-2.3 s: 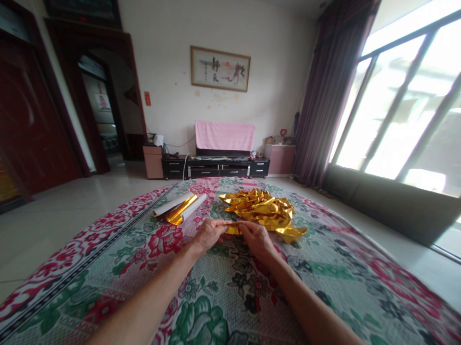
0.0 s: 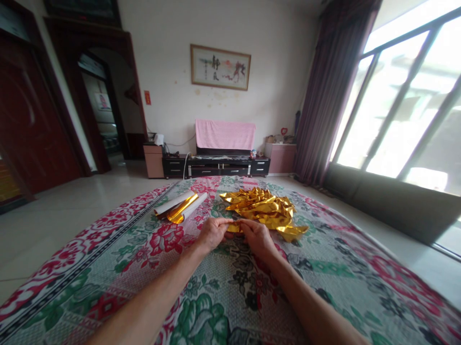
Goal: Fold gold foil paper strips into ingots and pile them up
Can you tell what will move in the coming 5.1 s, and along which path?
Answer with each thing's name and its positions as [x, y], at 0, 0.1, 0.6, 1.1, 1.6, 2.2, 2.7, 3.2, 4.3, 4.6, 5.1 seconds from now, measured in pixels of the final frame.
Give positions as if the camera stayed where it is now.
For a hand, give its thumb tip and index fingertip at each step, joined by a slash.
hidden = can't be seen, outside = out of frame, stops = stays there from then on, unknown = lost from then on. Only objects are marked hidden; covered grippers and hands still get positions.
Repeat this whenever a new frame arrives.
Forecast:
left hand: [228, 225]/[232, 219] [227, 224]/[232, 219] [228, 224]/[234, 219] [228, 223]/[233, 219] [223, 226]/[231, 223] [221, 229]/[228, 229] [222, 229]/[229, 230] [226, 223]/[231, 219] stops
right hand: [242, 224]/[235, 221] [242, 225]/[235, 221] [242, 224]/[235, 221] [242, 224]/[235, 221] [238, 228]/[230, 224] [238, 231]/[229, 230] [237, 231]/[230, 233] [240, 224]/[232, 220] stops

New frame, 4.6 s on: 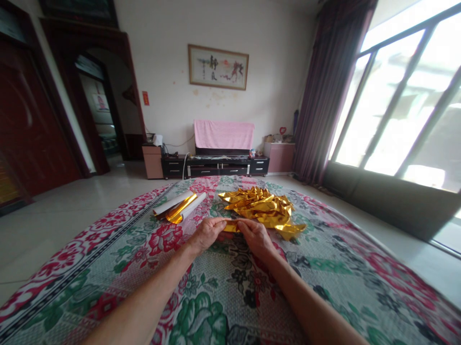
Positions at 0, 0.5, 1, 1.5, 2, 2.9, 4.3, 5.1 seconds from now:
right hand: [239, 222]/[232, 222] [239, 223]/[230, 222] [240, 222]/[231, 225] [240, 222]/[236, 233] [240, 221]/[232, 219] [240, 222]/[232, 225] [239, 223]/[234, 231] [241, 219]/[234, 215]

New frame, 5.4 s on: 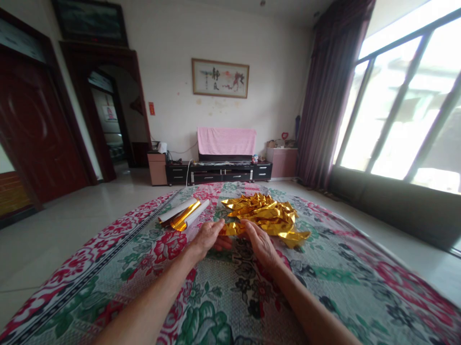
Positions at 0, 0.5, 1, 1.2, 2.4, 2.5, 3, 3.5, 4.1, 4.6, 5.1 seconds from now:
folded gold foil ingot: [232, 229] [229, 233] [227, 231] [227, 233] [238, 218] [241, 218] [253, 225] [253, 224] [256, 228] stops
left hand: [224, 219]/[229, 228] [224, 219]/[226, 233] [218, 218]/[223, 231] [219, 217]/[222, 231] [218, 222]/[222, 221] [222, 220]/[226, 219] [240, 224]/[244, 223] [241, 224]/[241, 218] [213, 221]/[215, 218] [190, 220]/[188, 214] unknown
right hand: [248, 223]/[240, 221] [242, 229]/[238, 228] [246, 239]/[238, 228] [244, 234]/[237, 232] [261, 227]/[255, 224] [264, 226]/[258, 224] [259, 227]/[252, 225] [259, 226]/[252, 225] [242, 241]/[232, 236] [224, 250]/[217, 246] [224, 250]/[219, 250]

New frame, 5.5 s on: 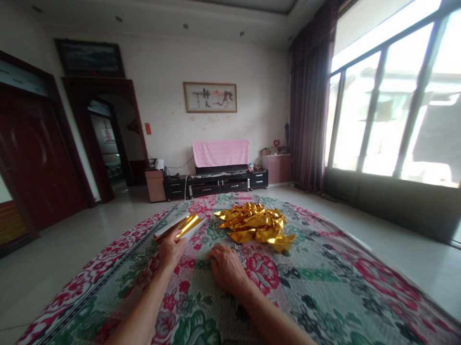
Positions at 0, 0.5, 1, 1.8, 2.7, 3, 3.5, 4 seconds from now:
white-backed gold foil sheet: [187, 227] [177, 229] [173, 231] [214, 239] [206, 234] [203, 255] [204, 308] [211, 276]
left hand: [182, 238]/[181, 232] [185, 239]/[182, 237] [177, 245]/[178, 248] [211, 264]/[214, 266] [208, 233]/[210, 233] [205, 256]/[209, 253] [208, 294]/[211, 287] [212, 263]/[206, 272]
right hand: [214, 261]/[211, 262] [214, 259]/[210, 264] [215, 259]/[210, 264] [223, 244]/[228, 229] [231, 238]/[225, 233] [237, 256]/[225, 249] [247, 302]/[234, 296] [240, 260]/[242, 266]

